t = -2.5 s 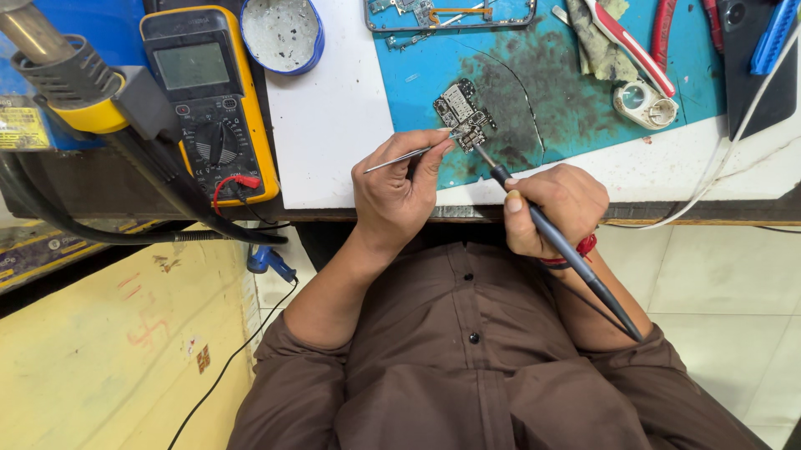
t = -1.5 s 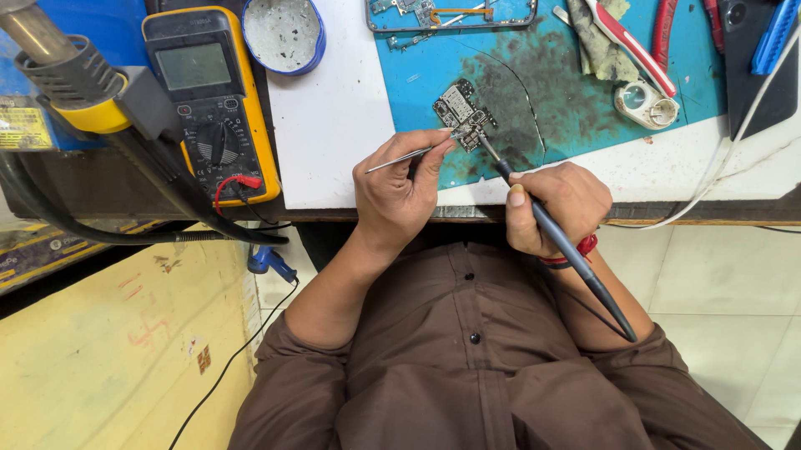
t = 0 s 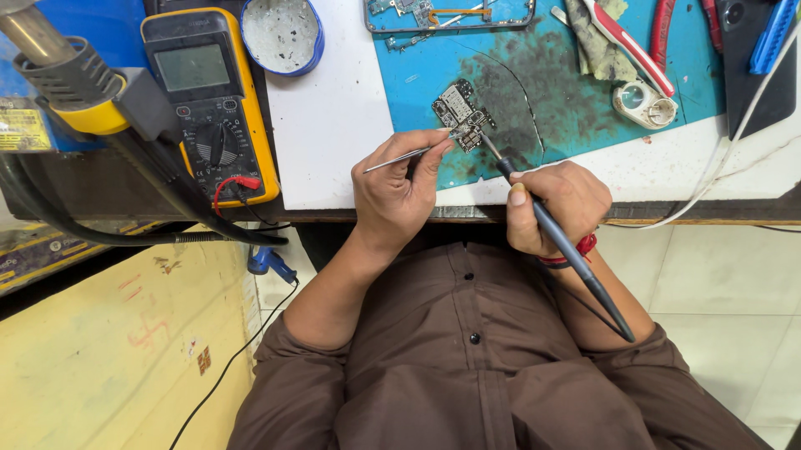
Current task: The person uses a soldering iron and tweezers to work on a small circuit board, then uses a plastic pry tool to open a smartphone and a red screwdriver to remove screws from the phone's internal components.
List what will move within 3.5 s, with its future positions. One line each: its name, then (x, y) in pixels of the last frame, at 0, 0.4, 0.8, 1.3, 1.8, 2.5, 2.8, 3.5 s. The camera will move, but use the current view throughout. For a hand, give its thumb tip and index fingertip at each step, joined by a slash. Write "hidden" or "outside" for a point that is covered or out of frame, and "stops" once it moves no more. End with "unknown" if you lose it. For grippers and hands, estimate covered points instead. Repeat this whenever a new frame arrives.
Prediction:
soldering iron: (552, 230) (553, 221) (502, 157) (507, 148) (480, 129) (499, 148) (552, 162) (542, 204)
metal tweezers: (407, 155) (409, 156) (410, 158) (406, 159) (362, 147) (370, 142) (396, 154) (402, 149)
small circuit board: (463, 114) (463, 114) (459, 111) (453, 124) (451, 122) (464, 123) (468, 130) (467, 131)
left hand: (448, 143)/(442, 134) (448, 143)/(444, 133) (450, 142)/(444, 132) (443, 145)/(438, 131) (399, 138)/(394, 122) (415, 131)/(410, 119) (440, 141)/(439, 127) (444, 139)/(442, 128)
right hand: (517, 182)/(523, 179) (519, 174)/(525, 158) (471, 150)/(485, 109) (478, 136)/(490, 103) (432, 147)/(476, 84) (464, 148)/(483, 84) (522, 132)/(543, 107) (499, 163)/(508, 155)

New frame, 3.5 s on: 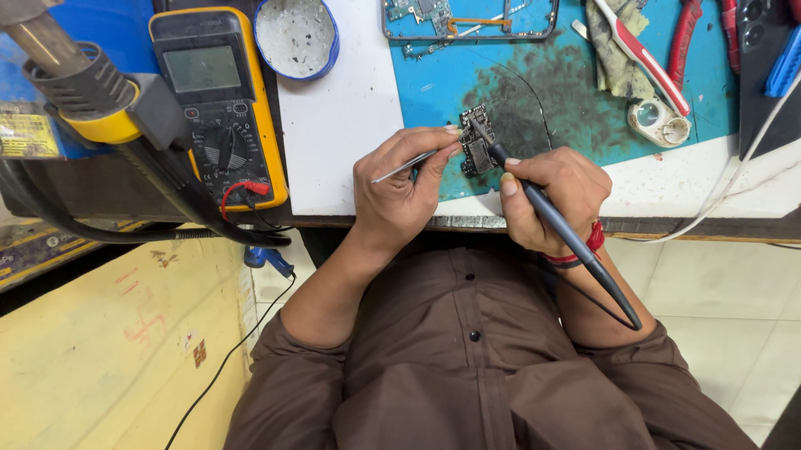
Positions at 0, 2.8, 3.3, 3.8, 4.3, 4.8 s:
metal tweezers: (414, 161) (329, 89) stops
small circuit board: (478, 140) (455, 109) (436, 100) (415, 90) (395, 80) (395, 80)
gray-green smartphone: hidden hidden hidden hidden (505, 130) (493, 145)
left hand: (454, 147)/(453, 135) (522, 183)/(519, 109) (463, 94)/(473, 38) (437, 99)/(450, 53) (480, 149)/(499, 140) (474, 224)/(475, 185)

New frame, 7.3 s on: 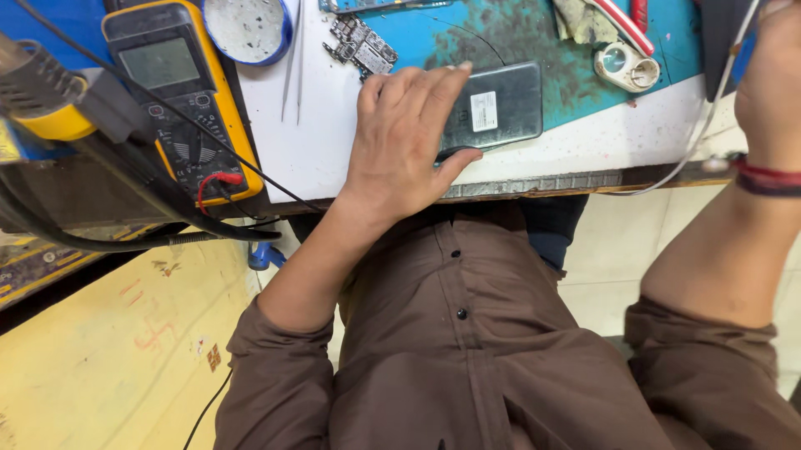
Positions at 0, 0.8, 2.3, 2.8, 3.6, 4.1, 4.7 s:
blue utility knife: (743, 56) (646, 117) (657, 34) (647, 95) (649, 47) (566, 72) (713, 81)
left hand: (479, 157)/(465, 62) (508, 154)/(504, 50) (506, 156)/(505, 73) (504, 155)/(503, 76) (507, 157)/(500, 99) (506, 156)/(505, 78) (502, 143)/(491, 50)
right hand: (769, 13)/(755, 11) (579, 84)/(587, 71) (581, 60)/(573, 52) (567, 77)/(569, 68) (572, 64)/(570, 58) (576, 57)/(566, 62) (629, 72)/(617, 63)

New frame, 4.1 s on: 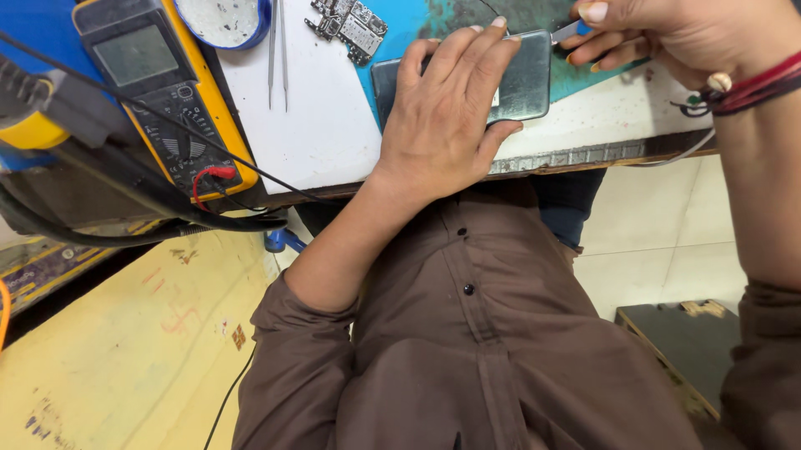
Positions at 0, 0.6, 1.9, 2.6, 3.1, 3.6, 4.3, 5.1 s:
gray-green smartphone: (461, 87) (459, 62) (462, 86) (468, 88) (468, 93) (464, 90) stops
blue utility knife: (581, 29) (751, 22) (697, 20) (751, 88) (755, 125) (743, 99) (731, 71) (737, 25)
left hand: (516, 128)/(512, 40) (510, 114)/(493, 7) (504, 128)/(507, 72) (526, 117)/(549, 55) (531, 115)/(553, 73) (531, 90)/(552, 67) (530, 71)/(541, 61) (543, 99)/(550, 43)
right hand: (597, 8)/(586, 14) (659, 22)/(644, 12) (612, 27)/(597, 30) (612, 81)/(618, 55) (605, 115)/(613, 85) (611, 100)/(619, 73) (625, 80)/(622, 67) (621, 51)/(603, 60)

